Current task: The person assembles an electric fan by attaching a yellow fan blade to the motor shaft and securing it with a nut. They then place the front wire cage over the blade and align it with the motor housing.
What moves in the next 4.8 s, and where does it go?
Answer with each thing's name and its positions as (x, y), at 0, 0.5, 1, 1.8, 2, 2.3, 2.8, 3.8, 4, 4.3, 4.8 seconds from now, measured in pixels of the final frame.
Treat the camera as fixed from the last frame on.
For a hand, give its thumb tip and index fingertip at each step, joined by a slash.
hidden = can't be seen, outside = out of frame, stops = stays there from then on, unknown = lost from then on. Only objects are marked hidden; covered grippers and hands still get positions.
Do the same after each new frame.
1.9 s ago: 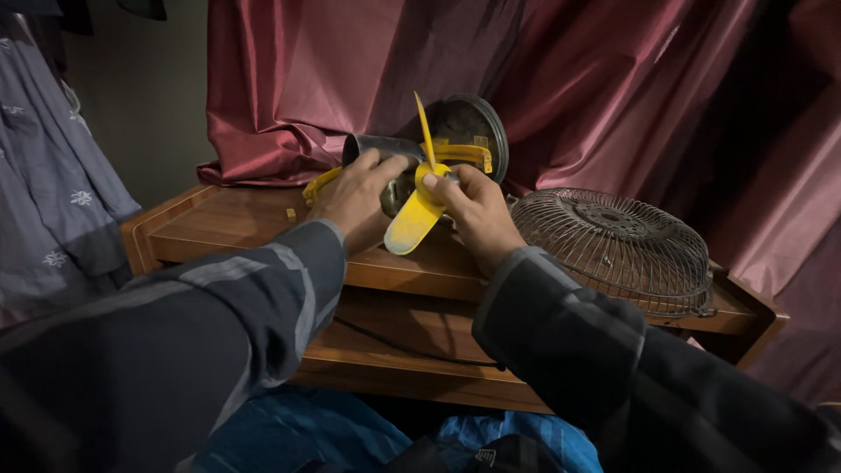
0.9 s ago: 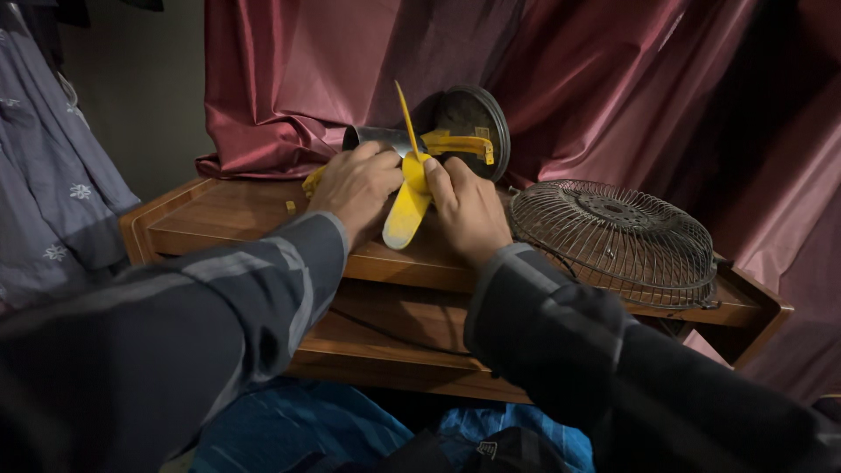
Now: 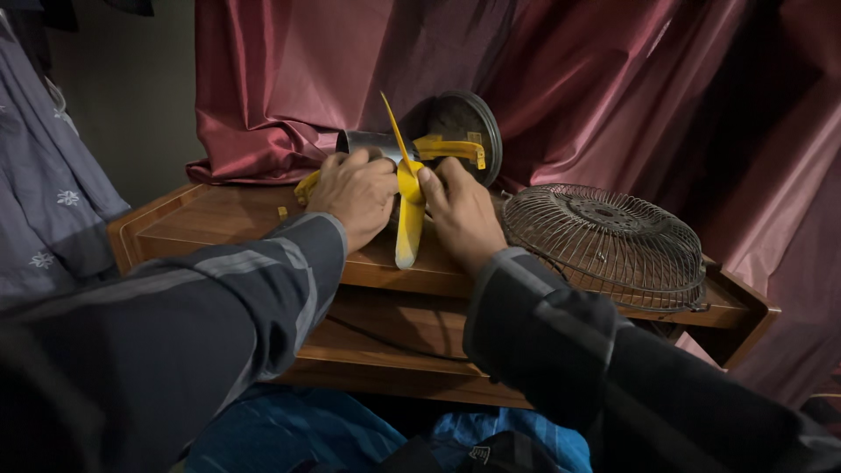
yellow fan blade: (410, 180) (407, 180) (408, 182) (408, 182) (410, 184) (410, 184) (411, 185) (399, 169) (396, 162) stops
black cap nut: hidden (422, 175) (423, 176) (425, 179) hidden hidden hidden (411, 165) (406, 158) stops
left hand: (390, 191)/(397, 194) (386, 191)/(394, 190) (391, 191)/(392, 196) (388, 190)/(392, 194) (389, 191)/(394, 195) (390, 193)/(393, 197) (390, 193)/(394, 199) (375, 181)/(385, 181) (373, 175)/(378, 178) (366, 170)/(370, 173) (367, 172)/(372, 173)
right hand: (422, 173)/(428, 180) (420, 180)/(426, 184) (425, 182)/(430, 195) (427, 190)/(424, 167) (426, 180)/(434, 182) (427, 183)/(429, 178) (427, 182)/(430, 186) (465, 172)/(457, 186) (449, 204)/(442, 194) (404, 226)/(407, 203) (456, 187)/(463, 194)

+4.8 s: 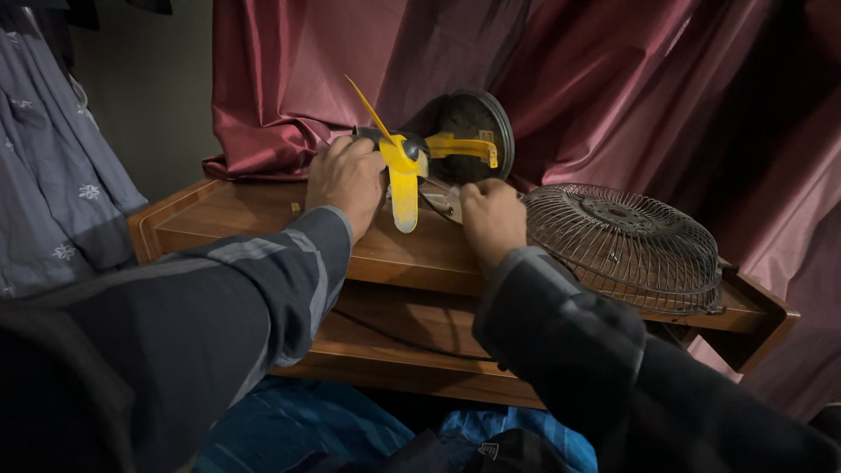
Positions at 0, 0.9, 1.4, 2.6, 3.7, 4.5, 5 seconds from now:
yellow fan blade: (401, 155) (404, 159) (410, 172) (411, 168) (406, 158) (411, 169) (416, 170)
black cap nut: (411, 150) (416, 153) hidden hidden (418, 155) (423, 166) (428, 168)
left hand: (377, 168)/(382, 169) (381, 176)/(385, 174) (395, 190)/(394, 190) (394, 179)/(398, 179) (380, 170)/(394, 171) (387, 183)/(390, 186) (396, 202)/(385, 175)
right hand: (466, 183)/(473, 191) (429, 186)/(428, 163) (427, 189)/(425, 159) (419, 141)/(422, 190) (424, 138)/(443, 181) (439, 201)/(445, 207) (391, 156)/(412, 152)

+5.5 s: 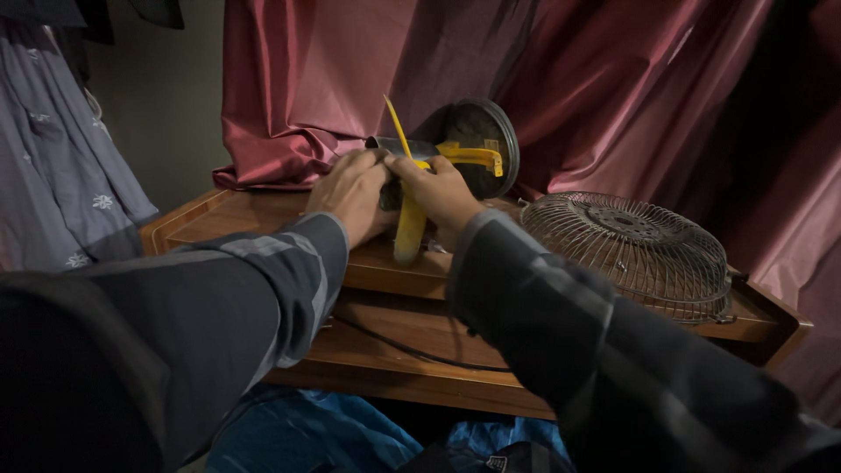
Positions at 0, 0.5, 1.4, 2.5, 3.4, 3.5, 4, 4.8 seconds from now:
metal fan motor: (390, 193) (386, 192) (386, 194) (380, 183) stops
left hand: (401, 211)/(391, 160) (394, 214)/(393, 177) (398, 207)/(398, 180) (408, 174)/(395, 188) (416, 178)/(395, 197) (418, 179)/(397, 196) (416, 179)/(395, 200) (415, 177)/(391, 200)
right hand: (393, 157)/(414, 168) (394, 156)/(430, 163) (427, 158)/(428, 198) (421, 180)/(431, 191) (426, 174)/(429, 203) (427, 176)/(428, 205) (423, 186)/(436, 192) (424, 193)/(436, 195)

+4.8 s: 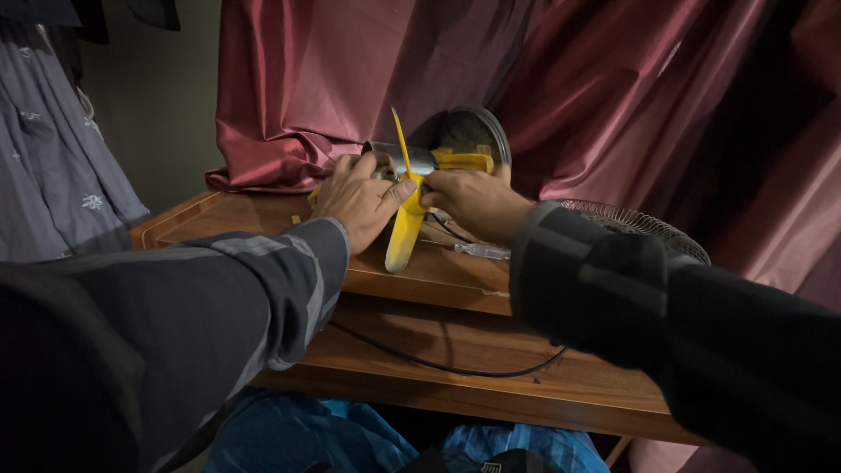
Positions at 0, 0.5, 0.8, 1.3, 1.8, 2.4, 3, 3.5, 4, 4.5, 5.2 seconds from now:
right hand: (424, 201)/(435, 202) (422, 197)/(437, 206) (423, 181)/(428, 210) (424, 186)/(433, 201) (429, 178)/(434, 205) (429, 190)/(438, 183) (440, 177)/(440, 193) (440, 170)/(436, 206) (436, 182)/(441, 185) (428, 191)/(436, 179) (432, 205)/(435, 190)

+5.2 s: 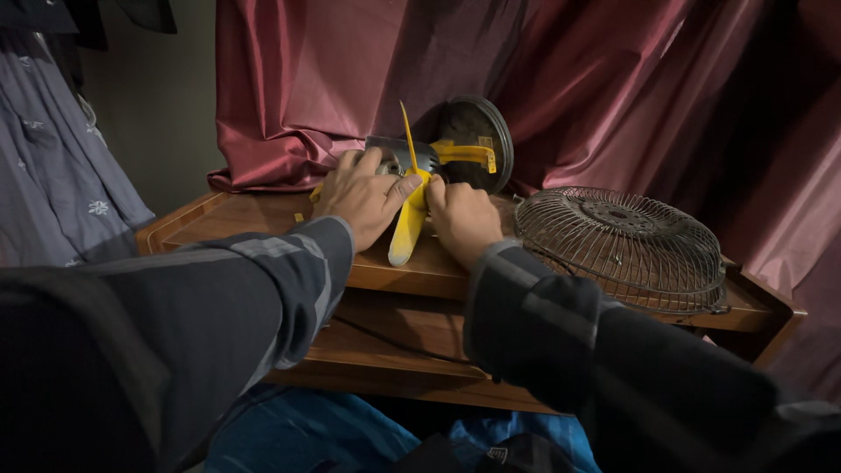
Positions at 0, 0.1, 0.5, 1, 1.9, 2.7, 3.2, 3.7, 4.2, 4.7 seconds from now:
yellow fan blade: (415, 187) (415, 185) (412, 181) (411, 180) (415, 179) (434, 175) (446, 182) (437, 195) (420, 184) (420, 184)
left hand: (419, 180)/(395, 198) (417, 180)/(394, 198) (390, 201)/(390, 187) (388, 206)/(397, 191) (388, 209)/(397, 192) (386, 206)/(400, 190) (405, 186)/(396, 180) (407, 191)/(397, 184) stops
right hand: (432, 195)/(435, 179) (438, 192)/(444, 184) (437, 176)/(444, 167) (401, 193)/(418, 161) (406, 194)/(423, 168) (424, 180)/(447, 164) (439, 180)/(462, 188) (472, 174)/(486, 200) (527, 205)/(579, 218) (519, 224)/(558, 208)

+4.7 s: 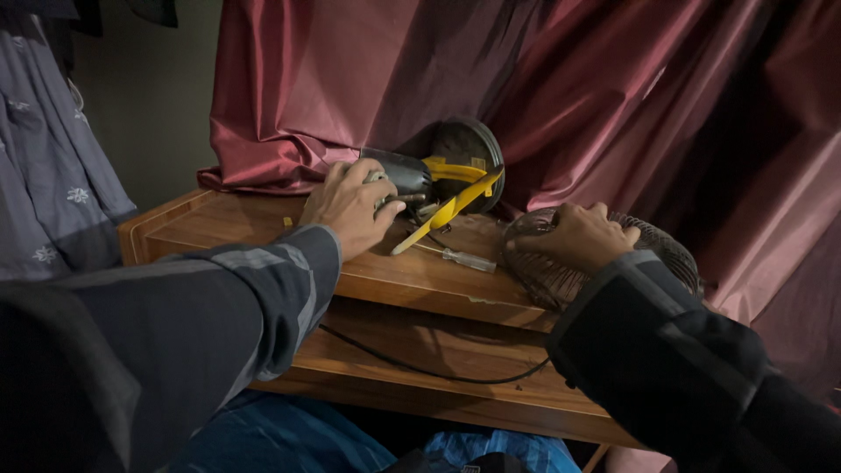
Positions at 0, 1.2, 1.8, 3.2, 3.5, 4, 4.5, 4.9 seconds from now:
round wire fan cage: (599, 265) (572, 161) (602, 104) (469, 133) stops
left hand: (398, 209)/(390, 201) (392, 206)/(382, 199) (393, 199)/(380, 189) (388, 210)/(411, 167) (393, 210)/(403, 172) (389, 213)/(406, 170) (400, 211)/(382, 175) (389, 236)/(378, 163)
right hand: (511, 246)/(548, 233) (497, 190)/(495, 183) (503, 149)/(514, 125) (418, 179)/(407, 146) (424, 150)/(421, 147) (453, 105)/(421, 103) (477, 76)/(520, 30) (476, 80)/(539, 36)

